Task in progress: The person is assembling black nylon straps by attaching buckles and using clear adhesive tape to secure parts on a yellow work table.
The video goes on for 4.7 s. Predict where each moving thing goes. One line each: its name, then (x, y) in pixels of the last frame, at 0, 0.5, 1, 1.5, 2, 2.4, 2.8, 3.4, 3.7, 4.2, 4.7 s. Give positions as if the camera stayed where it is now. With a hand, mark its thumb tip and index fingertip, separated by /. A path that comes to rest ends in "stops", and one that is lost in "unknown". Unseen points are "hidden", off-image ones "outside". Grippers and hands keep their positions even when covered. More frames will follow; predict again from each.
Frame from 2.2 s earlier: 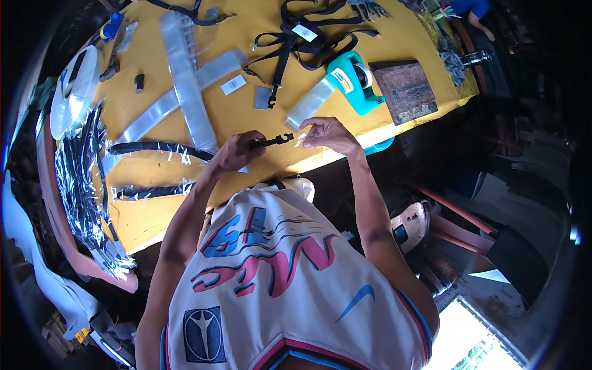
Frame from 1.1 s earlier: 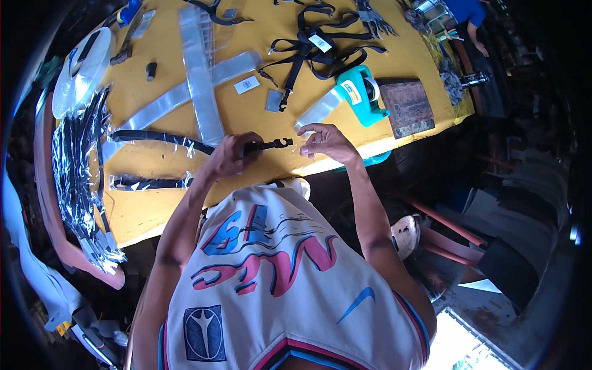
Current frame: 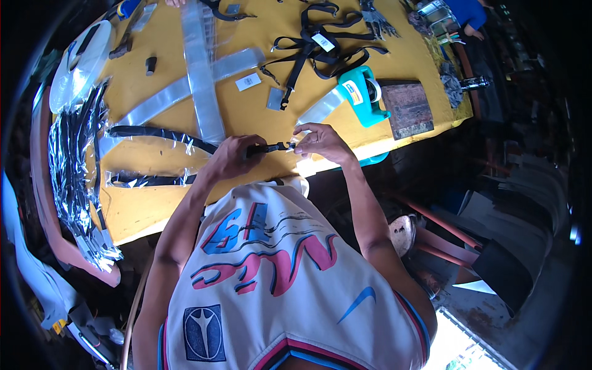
small clear plastic sleeve: (293, 145) (288, 161) (292, 149) (291, 149) (287, 146) (290, 149) (290, 148) (292, 150) (290, 150) (298, 152) (298, 152)
left hand: (260, 155)/(262, 147) (265, 163)/(268, 154) (250, 157)/(252, 145) (249, 146)/(252, 142) (254, 146)/(258, 144) (253, 144)/(253, 139) (253, 143)/(257, 142) (261, 146)/(261, 143) (260, 143)/(263, 139) (262, 151)/(265, 146) (258, 144)/(258, 136)
right hand: (299, 150)/(295, 135) (288, 162)/(276, 142) (292, 156)/(282, 135) (293, 155)/(283, 135) (285, 151)/(276, 133) (285, 148)/(275, 131) (286, 147)/(276, 129) (288, 148)/(278, 130) (284, 156)/(273, 134) (281, 158)/(267, 140) (278, 154)/(266, 137)

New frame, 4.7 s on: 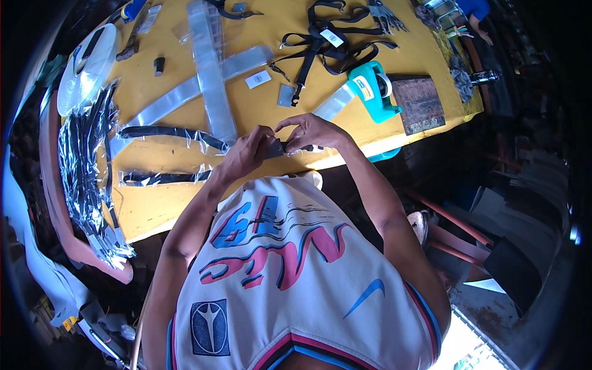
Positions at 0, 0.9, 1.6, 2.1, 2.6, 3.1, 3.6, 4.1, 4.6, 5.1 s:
black nylon strap with hook and grey tag: (240, 155) (240, 155) (241, 153) (238, 149) (235, 145) (230, 146) (230, 147) (232, 149) (237, 148) (238, 149)
small clear plastic sleeve: (310, 148) (308, 151) (302, 149) (302, 150) (291, 137) hidden hidden hidden hidden hidden
left hand: (270, 141)/(270, 133) (269, 141)/(269, 129) (265, 148)/(264, 150) (262, 135)/(260, 136) (257, 131)/(254, 133) (246, 139)/(245, 139) (242, 144)/(243, 137) (233, 149)/(235, 143) (236, 147)/(237, 143) (232, 148)/(231, 142)
right hand: (290, 151)/(278, 133) (284, 153)/(273, 133) (275, 153)/(266, 132) (282, 157)/(275, 135) (335, 122)/(338, 103) (271, 142)/(265, 124) (262, 145)/(256, 128) (255, 143)/(248, 127) (258, 149)/(247, 129) (255, 153)/(242, 134)

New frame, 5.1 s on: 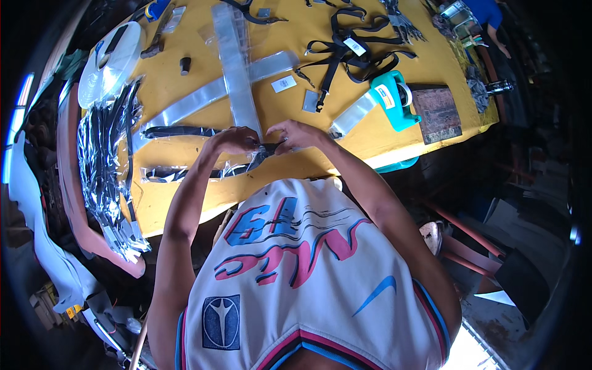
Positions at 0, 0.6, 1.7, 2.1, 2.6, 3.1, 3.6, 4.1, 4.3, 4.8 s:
left hand: (257, 150)/(255, 144) (258, 149)/(257, 146) (260, 149)/(258, 146) (260, 151)/(259, 147) (264, 150)/(262, 146) (266, 167)/(273, 153) (265, 169)/(275, 153) (265, 167)/(279, 155) (263, 169)/(277, 157) (256, 171)/(268, 158)
right hand: (279, 156)/(267, 137) (275, 155)/(264, 133) (282, 144)/(275, 128) (279, 148)/(271, 133) (279, 153)/(268, 136) (276, 156)/(272, 137) (290, 149)/(294, 133) (290, 172)/(290, 151) (288, 170)/(287, 150) (347, 140)/(350, 131)

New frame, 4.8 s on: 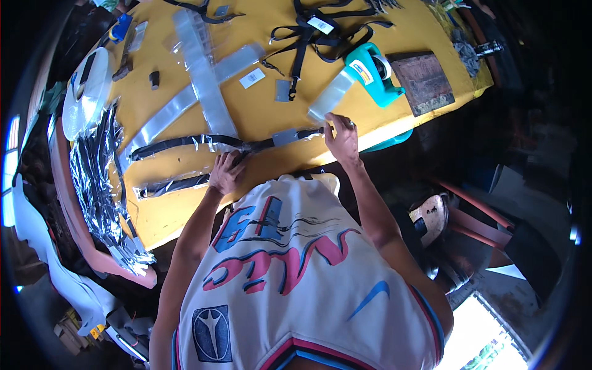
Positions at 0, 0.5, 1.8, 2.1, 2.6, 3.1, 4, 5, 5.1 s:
piece of clear adhesive tape: hidden hidden hidden hidden (400, 94) (353, 107) (266, 112) (251, 147) (252, 148)
right hand: (329, 124)/(330, 114) (341, 124)/(344, 118) (396, 97)/(398, 88) (395, 97)/(398, 88) (396, 99)/(405, 90) (358, 109)/(356, 102) (270, 115)/(268, 112) (253, 146)/(253, 147) (255, 147)/(255, 146)

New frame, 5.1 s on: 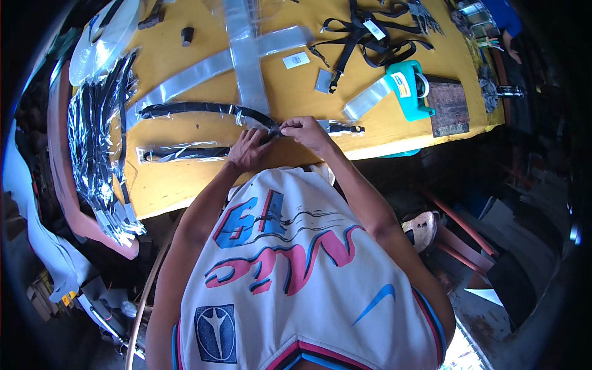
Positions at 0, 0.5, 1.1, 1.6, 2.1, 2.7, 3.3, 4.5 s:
left hand: (267, 152)/(278, 138) (268, 153)/(277, 139) (268, 153)/(277, 138) (268, 152)/(278, 138) (269, 153)/(279, 138) (267, 153)/(279, 136) (266, 151)/(278, 134) (268, 145)/(272, 124)
right hand: (283, 130)/(281, 130) (281, 129)/(279, 126) (280, 129)/(279, 121) (280, 129)/(280, 120) (280, 131)/(280, 121) (278, 130)/(285, 106) (274, 121)/(286, 103) (326, 129)/(320, 123)

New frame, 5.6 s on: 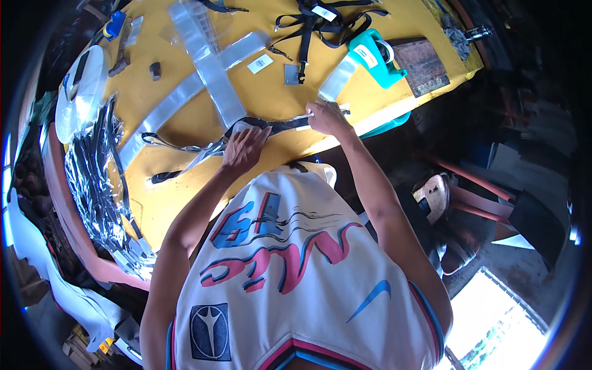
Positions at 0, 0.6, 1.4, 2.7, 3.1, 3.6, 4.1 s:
small clear plastic sleeve: (343, 112) (334, 119) (332, 122) (334, 119) (335, 118) stops
piece of clear adhesive tape: hidden hidden hidden (389, 93) (344, 91) (296, 94) (272, 125)
left hand: (260, 143)/(267, 129) (248, 156)/(260, 139) (248, 155)/(258, 140) (249, 153)/(260, 137) (250, 156)/(260, 138) (255, 155)/(265, 136) (256, 154)/(266, 135)
right hand: (313, 117)/(310, 113) (396, 65)/(399, 63) (399, 72)/(397, 65) (388, 96)/(391, 92) (349, 95)/(345, 88) (300, 95)/(298, 93) (272, 121)/(272, 124)

